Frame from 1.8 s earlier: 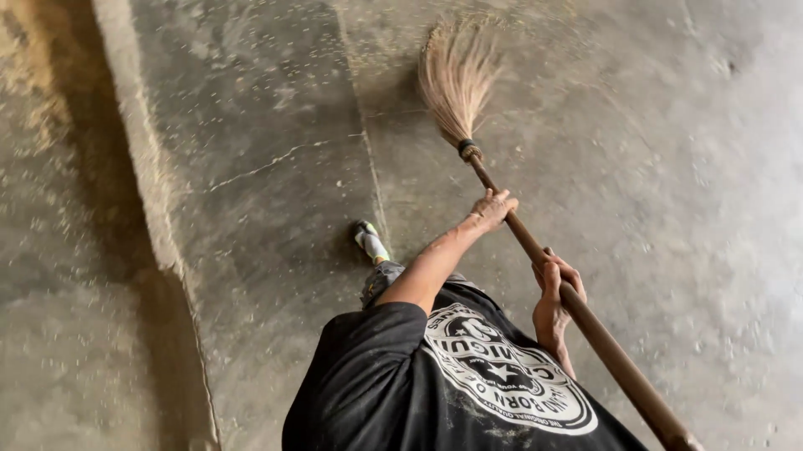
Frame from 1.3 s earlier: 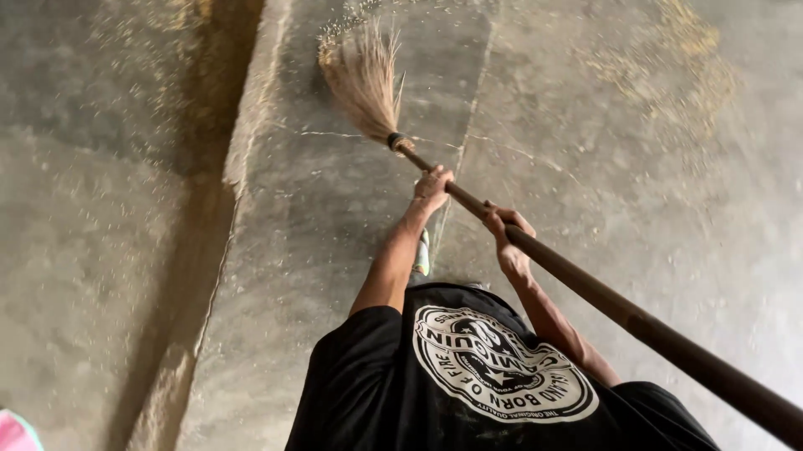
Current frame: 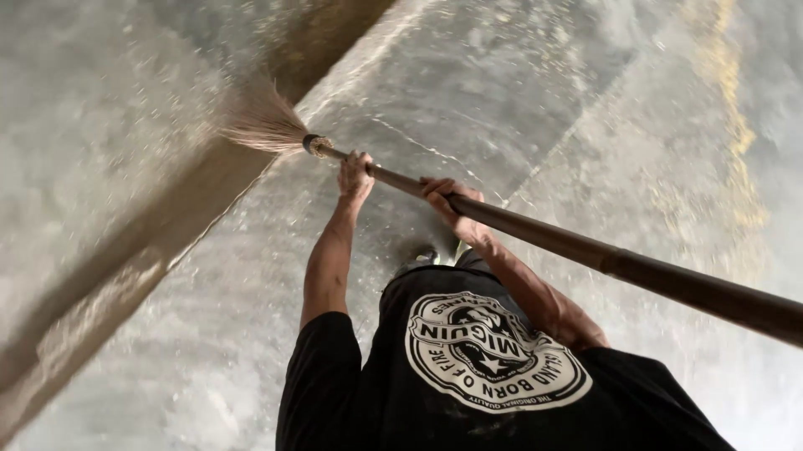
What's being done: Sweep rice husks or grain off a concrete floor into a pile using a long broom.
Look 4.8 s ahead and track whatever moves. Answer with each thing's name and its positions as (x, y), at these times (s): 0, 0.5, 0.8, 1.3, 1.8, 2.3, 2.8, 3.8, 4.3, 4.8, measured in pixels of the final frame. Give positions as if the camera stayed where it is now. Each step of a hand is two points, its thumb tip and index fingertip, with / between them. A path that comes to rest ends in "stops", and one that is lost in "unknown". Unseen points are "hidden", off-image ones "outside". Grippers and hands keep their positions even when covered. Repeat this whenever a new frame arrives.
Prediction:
long wooden-handled stick broom: (399, 182) (570, 228) (660, 331) outside outside (656, 353) (610, 200) (547, 58) (694, 159) (747, 353)
left hand: (376, 164)/(371, 161) (549, 196)/(544, 188) (638, 284)/(650, 281) (637, 438)/(641, 442) outside (626, 329)/(636, 334) (584, 190)/(588, 189) (513, 47)/(505, 35) (655, 121)/(657, 114) (721, 317)/(724, 320)
right hand: (429, 197)/(431, 198) (616, 270)/(614, 272) (703, 407)/(695, 406) outside outside (707, 390)/(699, 389) (656, 213)/(649, 212) (603, 62)/(610, 69) (775, 202)/(766, 209) outside

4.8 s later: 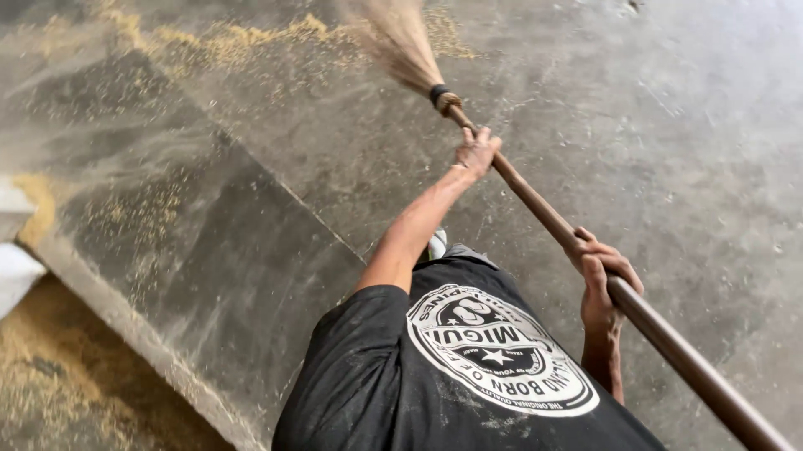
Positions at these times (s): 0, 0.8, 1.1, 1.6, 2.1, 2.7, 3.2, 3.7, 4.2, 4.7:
long wooden-handled stick broom: (529, 197) (558, 217) (471, 191) (297, 218) (183, 305) (148, 340) (197, 223) (393, 131) (489, 179) (438, 154)
left hand: (492, 152)/(496, 148) (545, 204)/(551, 201) (463, 185)/(464, 175) (295, 212)/(294, 211) (187, 304)/(181, 302) (152, 338)/(146, 342) (194, 216)/(183, 220) (385, 104)/(386, 97) (499, 170)/(504, 168) (442, 150)/(446, 147)
right hand: (590, 260)/(588, 259) (591, 234)/(590, 238) (495, 201)/(495, 205) (292, 221)/(290, 218) (158, 311)/(158, 309) (127, 350)/(131, 346) (189, 229)/(200, 227) (401, 160)/(399, 161) (486, 197)/(486, 201) (433, 152)/(433, 156)

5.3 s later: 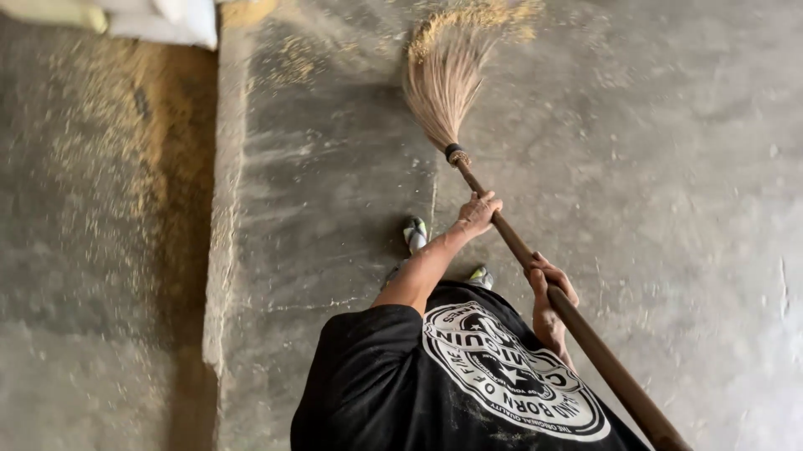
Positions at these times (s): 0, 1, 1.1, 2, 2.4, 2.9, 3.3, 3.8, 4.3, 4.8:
long wooden-handled stick broom: (512, 239) (283, 162) (288, 160) (602, 209) (634, 306) (610, 336) (592, 241) (477, 125) (333, 89) (322, 72)
left hand: (493, 221)/(498, 209) (269, 143)/(262, 137) (279, 136)/(265, 133) (571, 151)/(584, 146) (630, 267)/(639, 269) (601, 313)/(606, 317) (570, 218)/(581, 217) (456, 121)/(458, 112) (317, 90)/(316, 86) (308, 72)/(294, 72)
right hand: (538, 272)/(533, 271) (282, 185)/(289, 185) (290, 187)/(296, 187) (652, 274)/(641, 271) (666, 365)/(653, 359) (641, 380)/(631, 374) (631, 274)/(622, 275) (499, 115)/(494, 118) (338, 67)/(340, 69) (339, 57)/(343, 58)

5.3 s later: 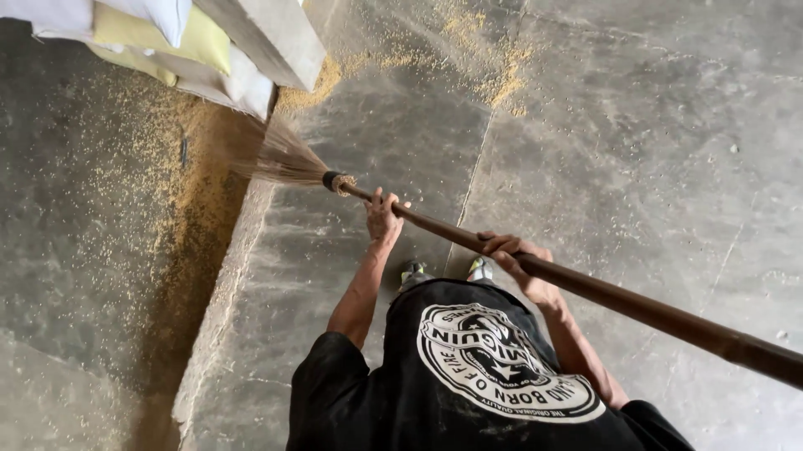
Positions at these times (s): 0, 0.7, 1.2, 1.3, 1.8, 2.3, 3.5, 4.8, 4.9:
long wooden-handled stick broom: (442, 229) (671, 312) (700, 417) (687, 430) (612, 332) (524, 204) (392, 172) (743, 278) (729, 277)
left hand: (409, 203)/(395, 199) (645, 271)/(638, 255) (671, 373)/(678, 379) (660, 383)/(669, 391) (585, 298)/(594, 297) (502, 191)/(506, 187) (363, 174)/(353, 173) (710, 262)/(719, 262) (691, 262)/(700, 259)
right hand: (498, 258)/(498, 262) (794, 443)/(767, 450) outside outside (664, 370)/(660, 371) (554, 210)/(550, 212) (430, 154)/(434, 157) outside outside/(800, 311)

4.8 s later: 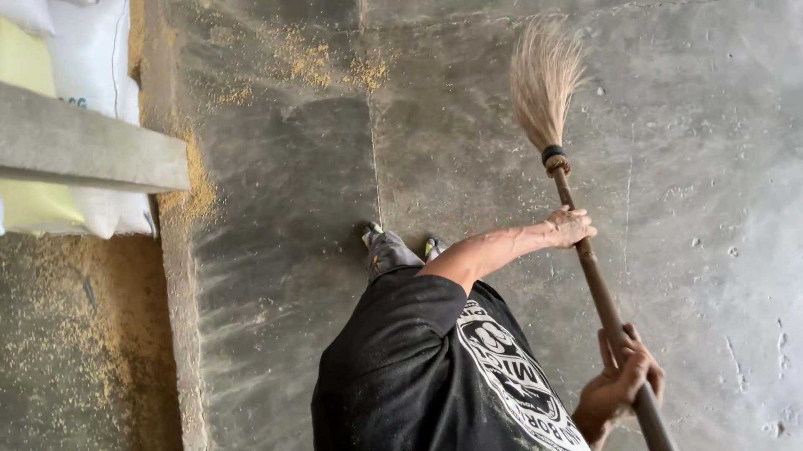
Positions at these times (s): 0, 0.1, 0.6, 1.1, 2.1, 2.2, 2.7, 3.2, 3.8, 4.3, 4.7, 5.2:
long wooden-handled stick broom: (592, 273) (583, 274) (498, 216) (390, 155) (294, 192) (305, 178) (463, 29) outside (534, 22) (410, 32) (315, 58) (304, 7)
left hand: (580, 242)/(588, 239) (567, 245)/(574, 238) (476, 203)/(477, 198) (376, 155)/(376, 153) (282, 217)/(269, 214) (286, 206)/(275, 206) (428, 70)/(420, 59) (555, 6)/(553, 2) (504, 49)/(504, 50) (399, 64)/(397, 58) (304, 86)/(304, 87) (285, 47)/(281, 44)
right hand: (647, 355)/(631, 351) (627, 334)/(614, 331) (534, 225)/(526, 231) (394, 144)/(395, 151) (304, 159)/(306, 161) (325, 134)/(326, 138) outside outside outside outside (312, 7)/(314, 14) outside

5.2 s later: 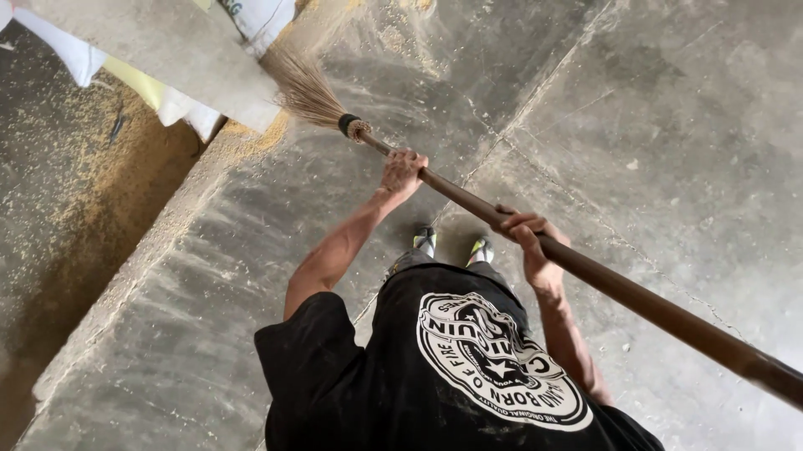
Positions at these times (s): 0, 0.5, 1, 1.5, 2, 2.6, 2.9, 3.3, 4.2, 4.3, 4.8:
long wooden-handled stick broom: (460, 197) (604, 220) (678, 249) (596, 217) (465, 151) (451, 116) (491, 120) (570, 154) (598, 106) (583, 98) (490, 67)
left hand: (423, 171)/(422, 167) (564, 177)/(562, 175) (653, 215)/(651, 214) (567, 196)/(564, 197) (437, 139)/(439, 136) (416, 113)/(414, 112) (460, 115)/(459, 108) (543, 133)/(549, 126) (579, 113)/(577, 111) (563, 101)/(565, 100) (464, 73)/(469, 69)
right hand: (522, 229)/(518, 238) (702, 296)/(688, 299) (746, 302)/(729, 306) (649, 237)/(642, 241) (497, 154)/(494, 159) (505, 112)/(500, 119) (587, 136)/(574, 145) (651, 204)/(632, 221) (637, 82)/(629, 90) (616, 74)/(610, 79) (519, 47)/(517, 52)

